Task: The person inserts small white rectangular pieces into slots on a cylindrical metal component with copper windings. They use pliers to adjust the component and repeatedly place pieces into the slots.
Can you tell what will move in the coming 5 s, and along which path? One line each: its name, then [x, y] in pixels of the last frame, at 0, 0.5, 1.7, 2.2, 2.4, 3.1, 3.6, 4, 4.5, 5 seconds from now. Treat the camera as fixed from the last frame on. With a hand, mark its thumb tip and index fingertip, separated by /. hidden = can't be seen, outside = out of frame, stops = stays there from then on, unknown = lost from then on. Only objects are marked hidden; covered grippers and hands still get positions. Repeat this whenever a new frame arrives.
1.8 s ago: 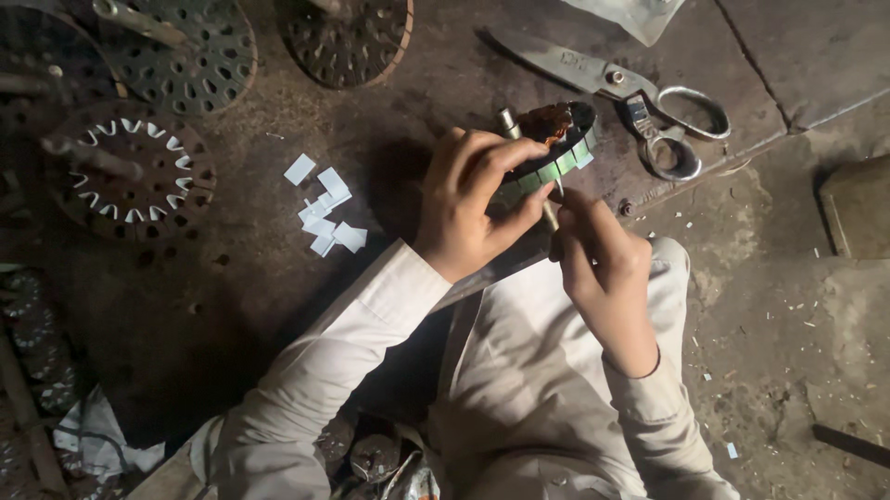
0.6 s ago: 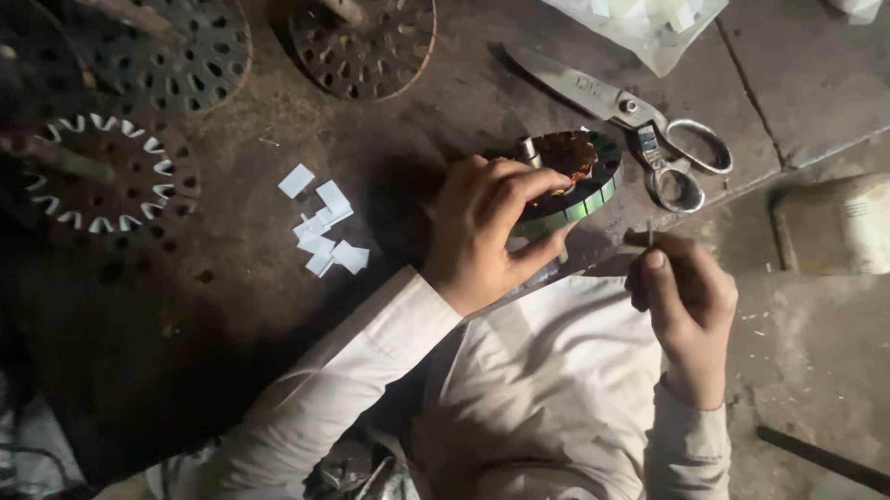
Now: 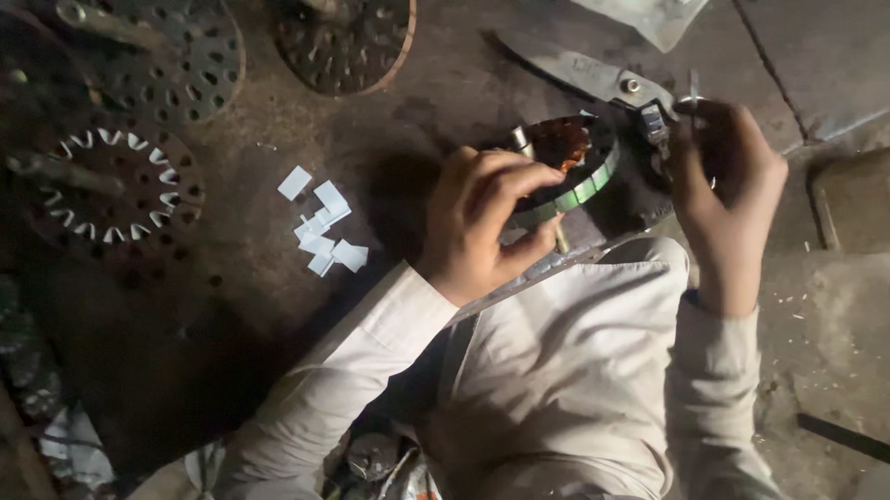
green stator with copper windings and shaft: [548, 175] [580, 186] [537, 241] stops
small blue-handled screwdriver: [694, 111] [754, 90] stops
small white insulation piece: hidden hidden [432, 38] [434, 31] [444, 45] [445, 56] [429, 26] [405, 25] [408, 26] [431, 25]
left hand: [557, 216]/[551, 174] [533, 201]/[538, 169] [419, 64]/[407, 22] [413, 52]/[410, 6] [420, 54]/[423, 17] [430, 53]/[431, 30] [405, 45]/outside [389, 30]/outside [412, 43]/outside [407, 44]/[400, 1]
right hand: [681, 128]/[684, 120] [670, 171]/[680, 126] [447, 63]/[476, 44] [447, 49]/[468, 48] [458, 69]/[472, 60] [459, 96]/[472, 72] [448, 62]/[457, 37] [423, 78]/[445, 47] [447, 59]/[454, 45] [444, 58]/[457, 29]

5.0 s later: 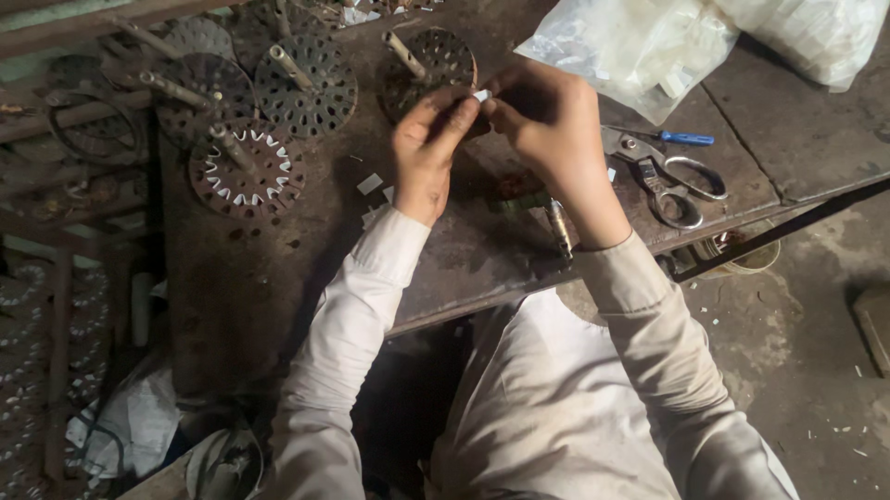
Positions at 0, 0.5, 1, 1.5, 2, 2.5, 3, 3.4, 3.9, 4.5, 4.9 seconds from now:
green stator with copper windings and shaft: [530, 192] [530, 192] [530, 192] [530, 192] [583, 181] [593, 176] [586, 173] [579, 173] [575, 173] [570, 173] [564, 180]
small white insulation piece: [481, 96] [490, 104] [485, 105] [479, 106] [561, 168] [638, 226] [601, 202] [585, 203] [580, 206] [576, 204] hidden
left hand: [467, 111]/[466, 92] [482, 120]/[478, 109] [473, 117]/[471, 105] [462, 114]/[461, 104] [574, 209]/[572, 171] [573, 212]/[567, 179] [568, 212]/[566, 180] [567, 213]/[564, 180] [564, 213]/[561, 183] [558, 214]/[562, 180] [551, 216]/[562, 180]
right hand: [486, 103]/[493, 90] [503, 115]/[500, 102] [495, 125]/[487, 103] [484, 119]/[493, 103] [631, 109]/[646, 98] [644, 231]/[654, 221] [597, 210]/[614, 206] [584, 213]/[599, 208] [597, 223]/[599, 210] [584, 217]/[590, 208] [584, 240]/[576, 208]

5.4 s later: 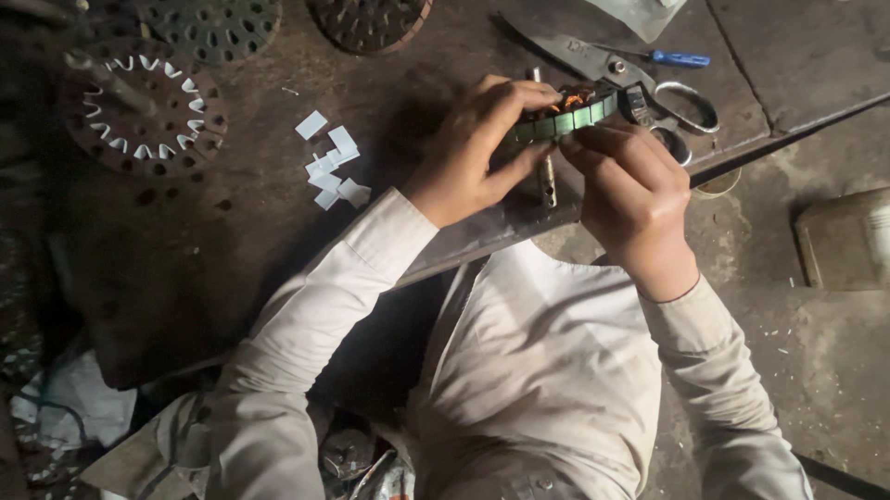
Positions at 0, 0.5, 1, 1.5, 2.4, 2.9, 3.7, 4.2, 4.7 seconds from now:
green stator with copper windings and shaft: [548, 118] [550, 118] [566, 111] [566, 103] [550, 100] [565, 104] [586, 135] [583, 140] [549, 144]
small white insulation piece: hidden hidden hidden hidden hidden hidden [626, 99] [609, 118] [578, 26]
left hand: [542, 147]/[552, 101] [534, 152]/[544, 105] [552, 170]/[550, 104] [544, 151]/[546, 93] [545, 163]/[543, 96] [551, 155]/[561, 104] [564, 157]/[556, 109] [566, 152]/[559, 105] [522, 110]/[540, 70]
right hand: [591, 157]/[572, 141] [560, 177]/[560, 153] [573, 171]/[574, 140] [551, 156]/[592, 89] [557, 153]/[592, 105] [558, 156]/[597, 98] [624, 123]/[646, 87] [628, 112]/[641, 95] [600, 33]/[620, 17]

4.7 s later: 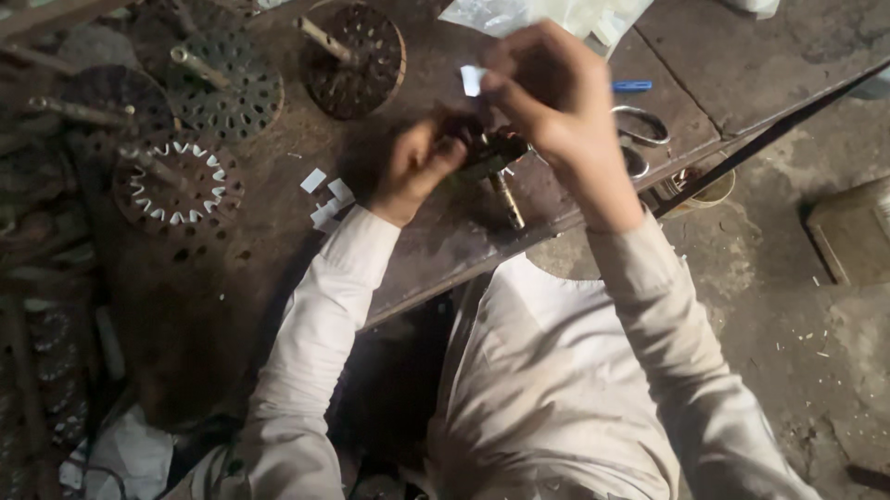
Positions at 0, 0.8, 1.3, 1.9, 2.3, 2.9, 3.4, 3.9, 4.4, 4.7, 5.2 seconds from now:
small white insulation piece: [473, 81] [428, 95] [430, 100] [427, 93] [421, 82] [434, 77] [431, 89] [429, 89] [442, 91] [450, 92] hidden
left hand: [462, 149]/[474, 120] [419, 112]/[418, 90] [425, 114]/[421, 103] [414, 97]/[414, 79] [416, 97]/[409, 69] [423, 97]/[425, 78] [423, 102]/[420, 91] [426, 104]/[419, 92] [413, 103]/[412, 87] [428, 108]/[428, 101] [505, 174]/[499, 133]
right hand: [488, 82]/[499, 70] [431, 89]/[439, 88] [439, 99]/[441, 92] [444, 96]/[441, 87] [440, 94]/[444, 78] [443, 86]/[453, 78] [448, 99]/[449, 86] [447, 105]/[450, 86] [431, 113]/[429, 81] [451, 102]/[453, 85] [565, 171]/[571, 156]

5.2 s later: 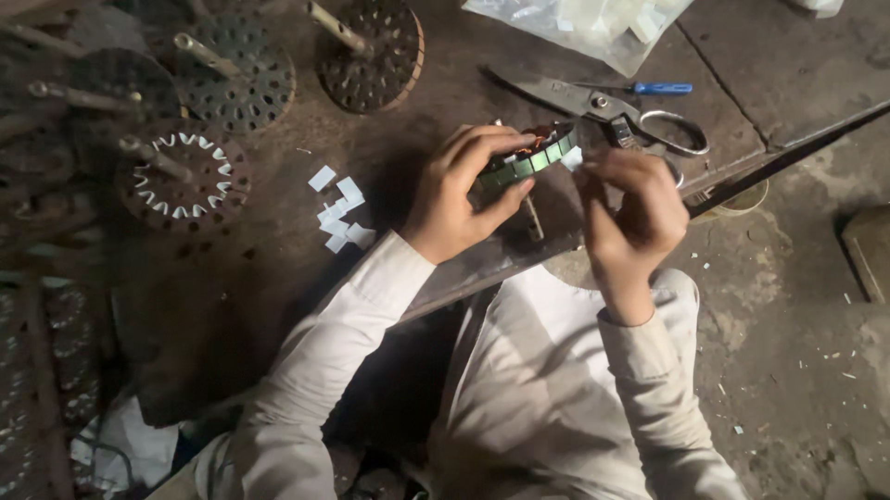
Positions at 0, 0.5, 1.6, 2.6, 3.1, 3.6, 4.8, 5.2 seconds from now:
green stator with copper windings and shaft: [519, 158] [521, 154] [507, 154] [509, 154] [507, 157] [496, 151] [497, 162] [508, 162]
left hand: [525, 182]/[523, 137] [520, 186]/[514, 149] [514, 192]/[512, 155] [507, 195]/[512, 154] [524, 204]/[504, 160] [519, 198]/[502, 153] [523, 207]/[507, 162] [525, 215]/[511, 168]
right hand: [592, 182]/[600, 167] [555, 192]/[563, 175] [533, 190]/[544, 183] [523, 201]/[530, 192] [554, 182]/[572, 132] [513, 214]/[530, 153] [512, 223]/[537, 160] [505, 234]/[530, 155]

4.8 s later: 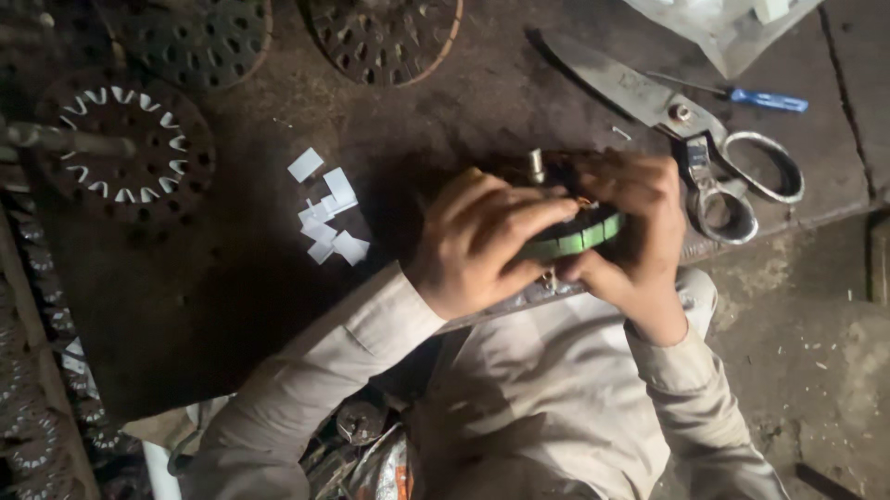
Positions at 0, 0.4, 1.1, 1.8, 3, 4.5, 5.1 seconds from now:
green stator with copper windings and shaft: [553, 219] [561, 218] [569, 214] [585, 218] [585, 221] [581, 221] [570, 213]
left hand: [566, 248]/[563, 198] [566, 258]/[567, 212] [567, 243]/[577, 206] [564, 229]/[571, 196] [575, 239]/[591, 201] [569, 237]/[575, 197] [564, 234]/[570, 191]
right hand: [547, 263]/[601, 184] [535, 277]/[595, 180] [542, 255]/[610, 179] [629, 244]/[653, 164] [663, 196]/[683, 175] [668, 209]/[696, 180] [675, 210]/[702, 180]

